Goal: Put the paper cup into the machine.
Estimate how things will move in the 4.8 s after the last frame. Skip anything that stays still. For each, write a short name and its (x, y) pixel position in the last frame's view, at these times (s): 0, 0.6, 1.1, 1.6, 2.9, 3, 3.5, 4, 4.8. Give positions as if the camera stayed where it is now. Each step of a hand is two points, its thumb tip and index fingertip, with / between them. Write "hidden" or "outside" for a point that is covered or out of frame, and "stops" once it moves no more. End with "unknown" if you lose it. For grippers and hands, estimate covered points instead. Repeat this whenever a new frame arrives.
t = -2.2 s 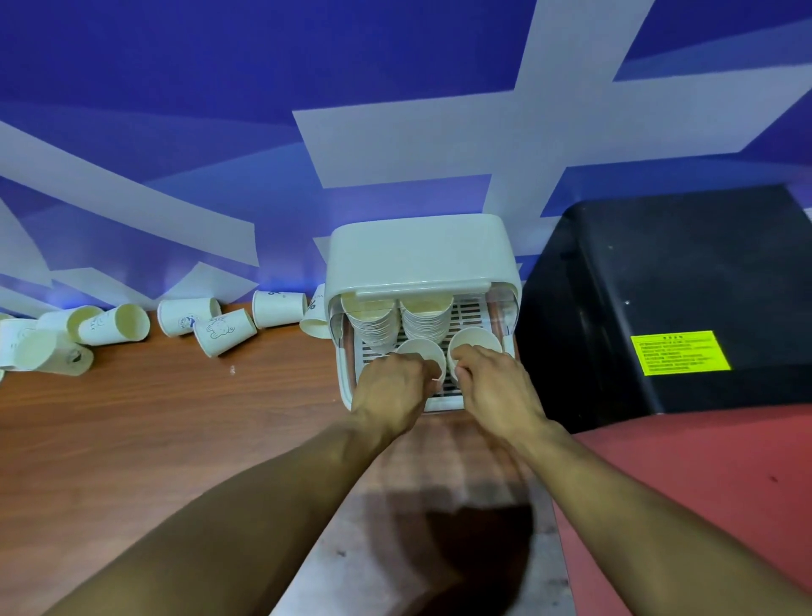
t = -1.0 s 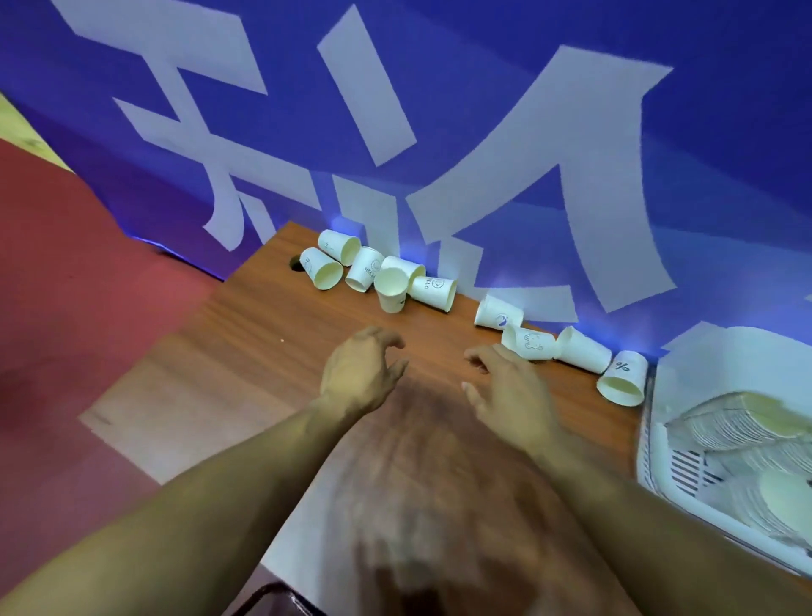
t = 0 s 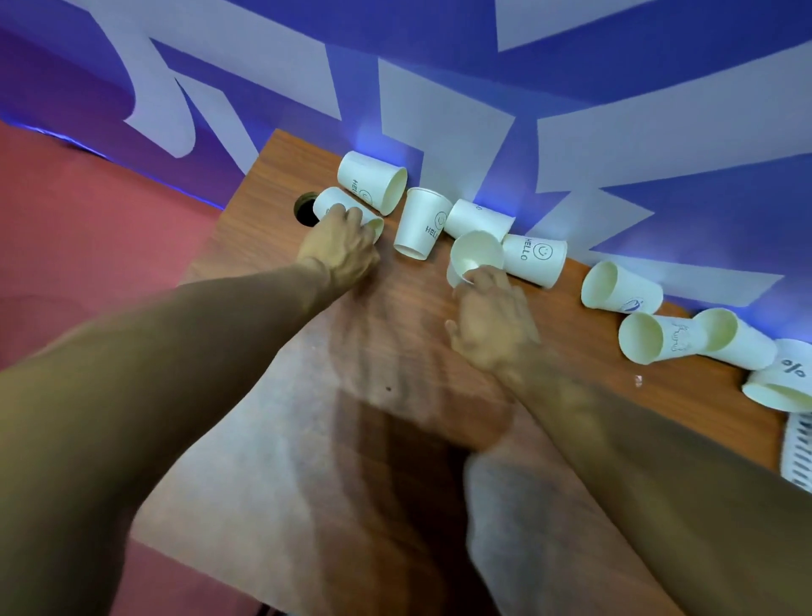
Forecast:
white paper cup with HELLO print: (343, 210) (396, 227) (603, 311) outside outside outside outside hidden hidden
white paper cup: (475, 257) (503, 279) (740, 370) outside outside outside outside outside hidden
left hand: (360, 247)/(365, 245) (393, 247)/(390, 251) (655, 365)/(663, 368) outside outside outside outside outside (560, 362)/(546, 323)
right hand: (450, 319)/(457, 297) (501, 320)/(492, 302) (792, 448)/(752, 425) outside outside outside outside outside (631, 434)/(624, 398)

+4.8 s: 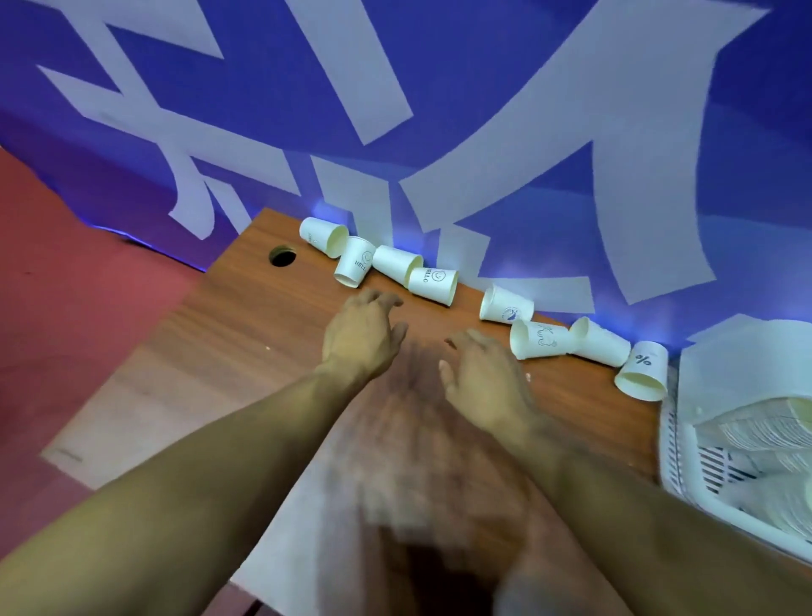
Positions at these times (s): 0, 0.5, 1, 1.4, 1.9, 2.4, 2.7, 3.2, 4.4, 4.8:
white paper cup with HELLO print: (324, 236) (324, 236) (319, 234) (323, 221) (457, 223) outside outside outside outside outside
white paper cup with HELLO print: (355, 262) (355, 262) (344, 262) (351, 257) (496, 268) outside outside outside outside outside
left hand: (404, 318)/(399, 296) (311, 259)/(327, 254) (316, 243)/(321, 250) (315, 229)/(320, 237) (455, 238)/(458, 246) outside outside outside outside outside
right hand: (442, 356)/(446, 338) (344, 268)/(350, 255) (331, 267)/(351, 242) (347, 249)/(352, 248) (501, 287)/(501, 290) outside outside outside outside outside

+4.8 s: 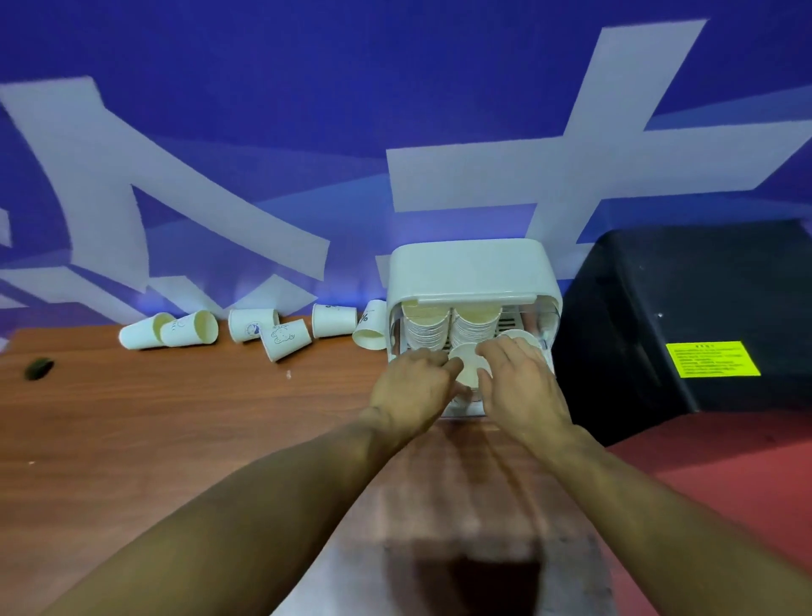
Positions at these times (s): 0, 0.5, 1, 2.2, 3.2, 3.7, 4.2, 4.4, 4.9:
white paper cup with blue logo: (252, 324) (252, 324) (252, 324) (239, 312) (474, 346) (473, 361) stops
white paper cup with line drawing: (287, 339) (287, 339) (281, 335) (295, 313) (537, 324) (518, 335) (517, 350) stops
left hand: (467, 379)/(453, 367) (273, 371)/(267, 372) (219, 333)/(218, 339) (222, 326)/(209, 314) (478, 372)/(480, 371) (465, 385)/(477, 383) (463, 393)/(484, 384) (453, 400)/(477, 389) (469, 385)/(466, 368)
right hand: (485, 377)/(481, 355) (305, 394)/(300, 370) (241, 363)/(254, 367) (263, 338)/(267, 339) (537, 357)/(533, 350) (520, 365)/(514, 358) (510, 369)/(513, 377) (510, 368)/(511, 380) (491, 369)/(487, 349)

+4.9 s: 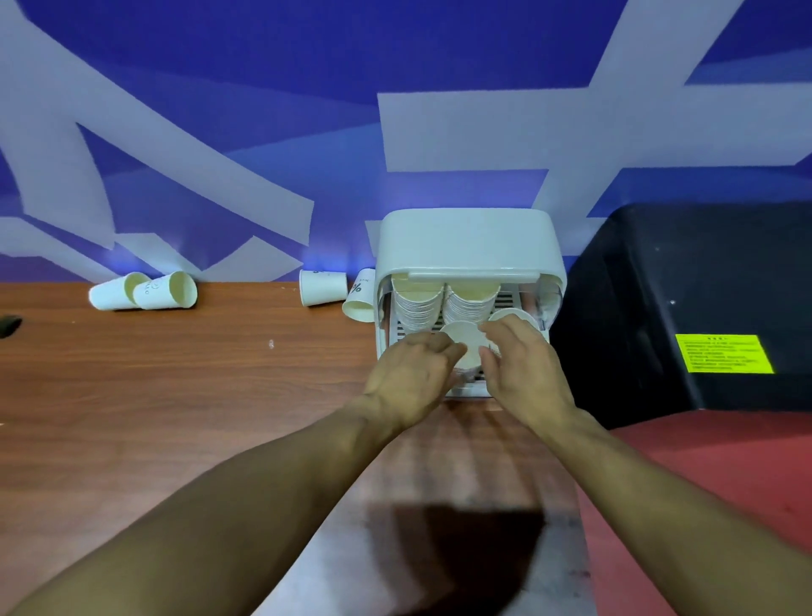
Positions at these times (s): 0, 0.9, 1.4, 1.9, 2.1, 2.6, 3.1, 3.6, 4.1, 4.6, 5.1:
white paper cup with smiley print: (117, 292) (117, 292) (117, 292) (104, 283) (128, 293) (153, 290) (289, 275) (444, 276) (469, 312) (461, 337) (456, 339)
white paper cup with HELLO smiley print: (166, 291) (166, 291) (166, 291) (168, 297) (164, 304) (190, 303) (360, 269) (546, 278) (535, 307) (516, 324) (513, 330)
left hand: (460, 369)/(458, 350) (102, 350)/(108, 327) (87, 311)/(109, 303) (86, 296)/(115, 293) (78, 299)/(109, 288) (116, 305)/(127, 296) (284, 293)/(280, 284) (475, 293)/(454, 278) (479, 358)/(468, 344) (471, 366)/(471, 354) (465, 366)/(466, 355)
right hand: (485, 352)/(482, 330) (151, 343)/(150, 317) (126, 318)/(137, 300) (139, 309)/(151, 296) (146, 302)/(145, 290) (166, 313)/(157, 268) (345, 297)/(333, 243) (549, 306)/(545, 252) (534, 355)/(526, 306) (523, 381)/(499, 339) (510, 365)/(489, 338)

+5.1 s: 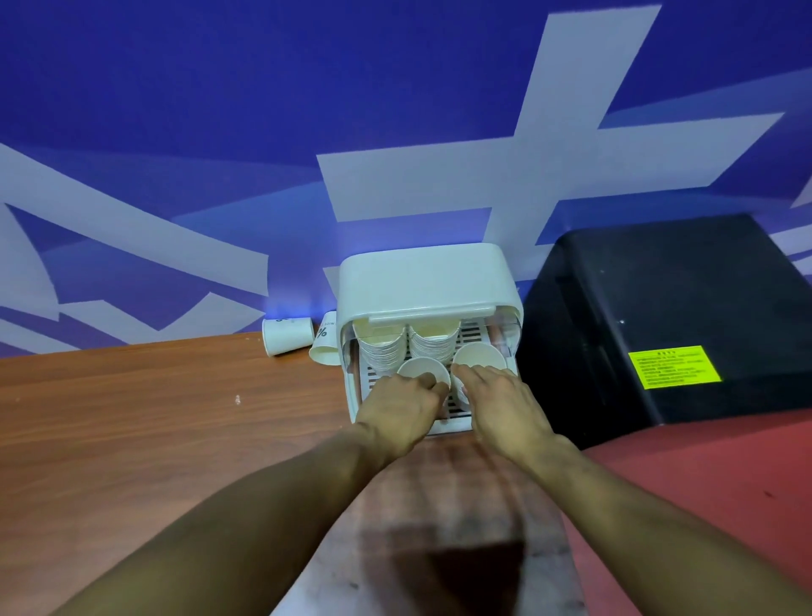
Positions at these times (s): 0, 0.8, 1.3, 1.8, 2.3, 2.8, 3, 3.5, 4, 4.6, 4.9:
white paper cup: (288, 335) (288, 335) (288, 331) (255, 343) (245, 321) (372, 335) (406, 340) (431, 360) (427, 373) stops
white paper cup with % sign: (326, 339) (326, 339) (328, 327) (300, 336) (308, 315) (482, 325) (499, 334) (487, 345) (477, 361) stops
left hand: (435, 405)/(435, 393) (275, 366)/(274, 359) (272, 329)/(277, 333) (241, 344)/(236, 338) (243, 350)/(226, 332) (386, 388)/(378, 374) (429, 386)/(424, 373) (444, 406)/(440, 400) (447, 396)/(441, 396) (418, 415)/(424, 406) (416, 422)/(428, 408)
right hand: (479, 399)/(456, 374) (290, 383)/(285, 359) (282, 341)/(301, 329) (284, 343)/(284, 330) (289, 346)/(298, 305) (481, 370)/(490, 319) (500, 380)/(501, 334) (497, 402)/(475, 359) (468, 392)/(464, 376) (492, 424)/(466, 384) (499, 418)/(474, 373)

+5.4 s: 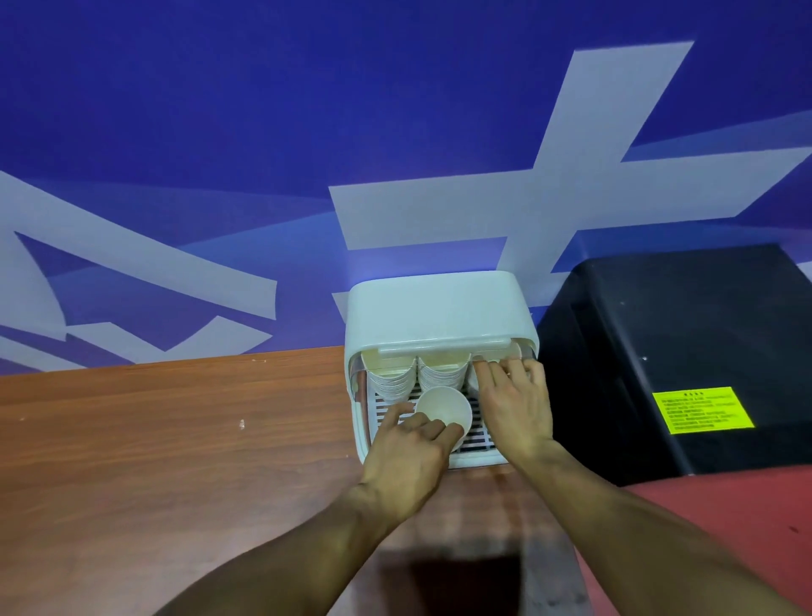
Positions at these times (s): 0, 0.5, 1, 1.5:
white paper cup: (444, 411) (444, 410) (465, 406) (497, 389)
stack of white paper cups: (443, 415) (443, 413) (465, 408) (496, 391)
left hand: (425, 465)/(445, 445) (432, 457)/(447, 440) (453, 458)/(470, 441) (500, 437)/(497, 434)
right hand: (503, 391)/(488, 368) (495, 384)/(487, 359) (518, 416)/(500, 377) (529, 396)/(521, 386)

